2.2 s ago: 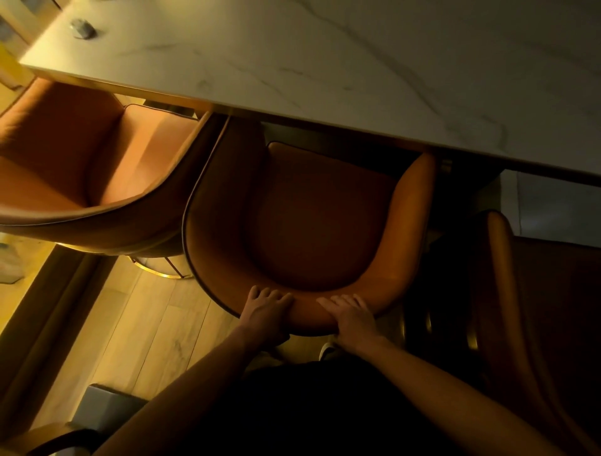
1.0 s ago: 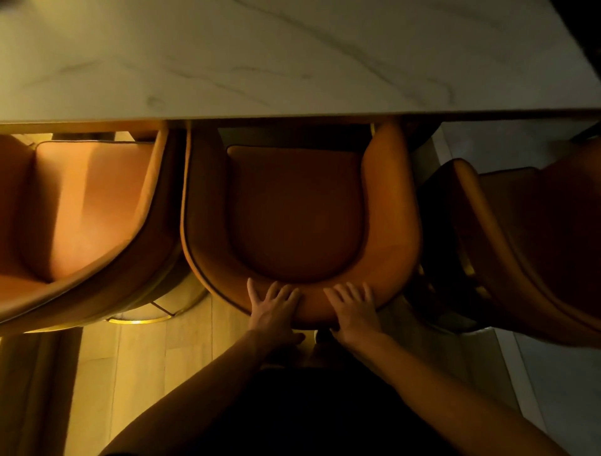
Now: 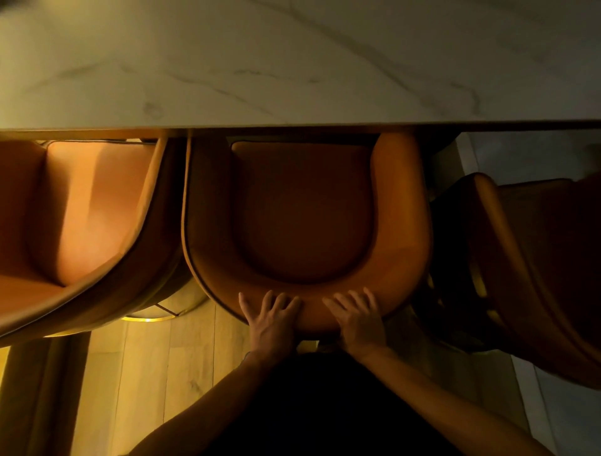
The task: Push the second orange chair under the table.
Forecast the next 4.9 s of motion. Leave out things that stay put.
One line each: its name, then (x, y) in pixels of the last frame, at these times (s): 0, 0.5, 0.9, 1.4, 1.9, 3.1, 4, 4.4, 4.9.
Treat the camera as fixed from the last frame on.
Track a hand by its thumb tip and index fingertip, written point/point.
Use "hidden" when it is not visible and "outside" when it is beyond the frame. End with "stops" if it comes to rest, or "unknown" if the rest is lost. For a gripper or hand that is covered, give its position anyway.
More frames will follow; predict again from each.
left hand: (295, 331)/(298, 297) (302, 311)/(306, 281) (303, 319)/(305, 284) (313, 325)/(302, 278) (268, 291)/(229, 283) (256, 292)/(223, 288) (272, 287)/(236, 283) stops
right hand: (339, 329)/(326, 304) (343, 304)/(330, 287) (345, 307)/(330, 286) (331, 322)/(332, 278) (368, 281)/(417, 263) (362, 291)/(409, 275) (372, 276)/(419, 260) (372, 277)/(419, 260) (371, 281)/(418, 266)

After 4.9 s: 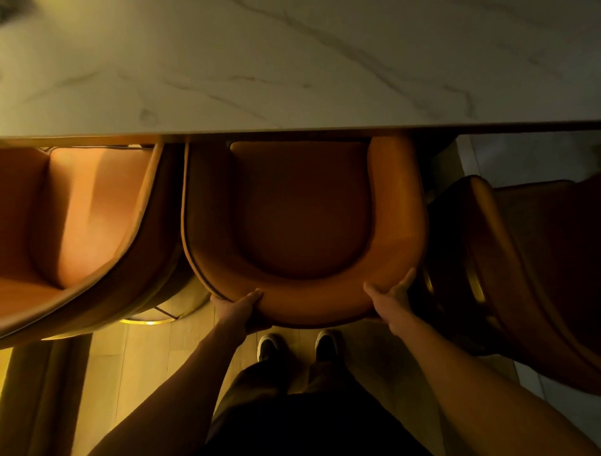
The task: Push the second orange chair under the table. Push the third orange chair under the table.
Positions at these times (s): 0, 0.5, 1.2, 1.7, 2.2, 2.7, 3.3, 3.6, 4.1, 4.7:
orange leather armchair: (302, 224) (302, 224) (300, 222) (386, 206) stops
orange leather armchair: (533, 273) (533, 273) (533, 273) (533, 273) (533, 273) (533, 273) outside outside outside outside
left hand: (261, 294)/(228, 286) (262, 292)/(229, 288) (253, 294)/(213, 274) (315, 303)/(301, 263) (421, 318)/(416, 279) (552, 335)/(551, 303) (597, 319)/(591, 291) outside outside outside
right hand: (364, 285)/(411, 269) (363, 282)/(411, 266) (369, 291)/(400, 276) (384, 315)/(409, 288) (481, 347)/(499, 323) (585, 378)/outside outside outside outside outside

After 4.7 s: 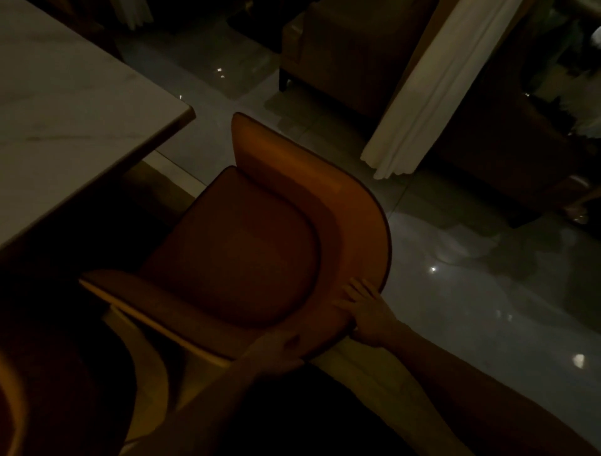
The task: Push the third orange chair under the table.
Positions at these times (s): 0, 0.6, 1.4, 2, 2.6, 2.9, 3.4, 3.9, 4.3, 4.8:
orange leather armchair: (254, 246) (248, 252) (249, 255) (255, 259) (253, 256) (254, 258) (249, 258) (222, 255) (222, 254) (216, 253)
left hand: (300, 358)/(294, 327) (339, 345)/(312, 311) (357, 330)/(325, 299) (372, 308)/(336, 288) (360, 300)/(338, 286) (355, 299)/(336, 287) (343, 299)/(324, 286) (308, 295)/(286, 277) (303, 296)/(281, 278) (291, 299)/(270, 280)
right hand: (344, 325)/(331, 294) (377, 284)/(350, 258) (377, 281)/(352, 263) (385, 264)/(351, 254) (378, 241)/(352, 239) (378, 239)/(352, 238) (369, 235)/(345, 242) (335, 225)/(315, 233) (334, 228)/(308, 233) (326, 230)/(309, 236)

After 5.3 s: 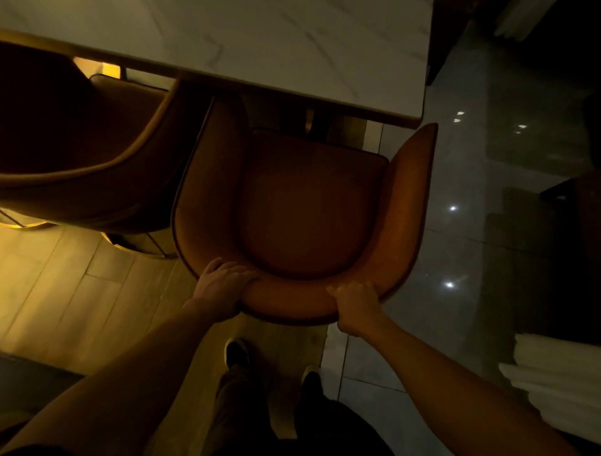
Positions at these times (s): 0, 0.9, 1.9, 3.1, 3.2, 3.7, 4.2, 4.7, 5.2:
orange leather armchair: (303, 214) (302, 205) (308, 201) (312, 199) (314, 199) (313, 202) (316, 200) (308, 206) (304, 208)
left hand: (250, 302)/(262, 269) (244, 288)/(258, 256) (244, 291)/(255, 256) (380, 293)/(355, 275) (392, 300)/(365, 279) (384, 282)/(362, 263) (409, 256)/(374, 247) (410, 240)/(379, 221) (409, 239)/(380, 221)
right hand: (346, 314)/(333, 298) (338, 303)/(326, 285) (330, 310)/(318, 273) (414, 236)/(385, 223) (414, 235)/(386, 221) (418, 213)/(394, 200) (423, 188)/(394, 177) (419, 201)/(384, 198) (416, 199)/(386, 202)

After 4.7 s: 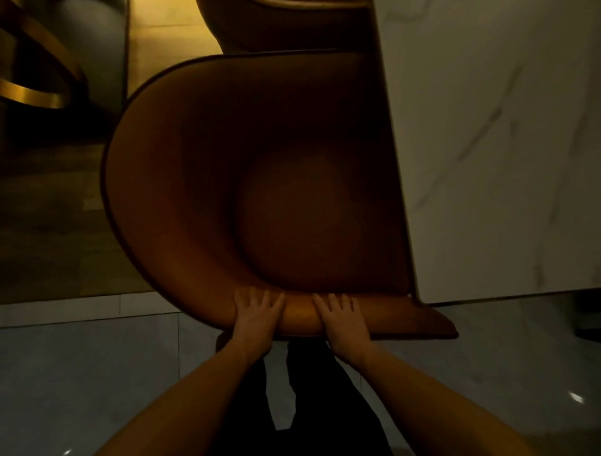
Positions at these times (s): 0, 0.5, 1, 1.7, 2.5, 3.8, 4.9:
orange leather armchair: (270, 202) (269, 199) (266, 176) (269, 177) (266, 177) (267, 191) (247, 164)
left hand: (266, 334)/(281, 290) (267, 332)/(282, 292) (269, 305)/(283, 271) (272, 308)/(288, 272) (281, 315)/(290, 273) (163, 271)/(170, 230) (103, 159)/(150, 143)
right hand: (327, 336)/(316, 290) (328, 332)/(313, 294) (328, 311)/(312, 273) (333, 304)/(316, 272) (337, 313)/(318, 272) (243, 294)/(252, 280) (121, 206)/(152, 181)

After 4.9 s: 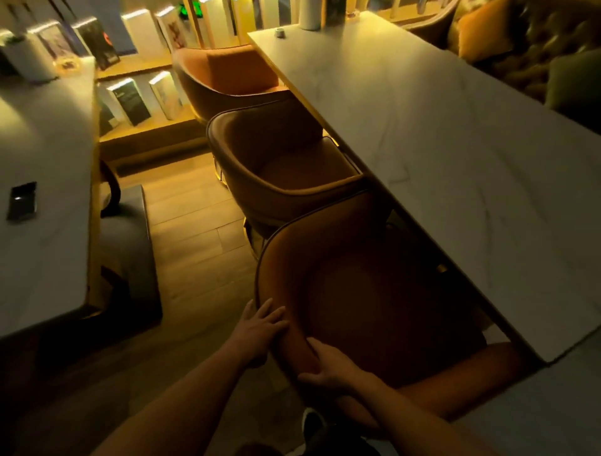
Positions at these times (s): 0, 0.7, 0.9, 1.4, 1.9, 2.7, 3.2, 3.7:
orange leather armchair: (376, 306) (350, 294) (347, 293) (350, 289) (355, 285) stops
left hand: (261, 343)/(289, 316) (261, 314)/(291, 301) (259, 316)/(292, 304) (274, 307)/(298, 307) (279, 302)/(304, 303) (277, 306)/(305, 304) (279, 305)/(305, 303) (275, 311)/(304, 302)
right hand: (297, 378)/(300, 347) (270, 358)/(301, 329) (281, 366)/(303, 331) (288, 359)/(306, 328) (298, 350)/(313, 323) (291, 358)/(314, 326) stops

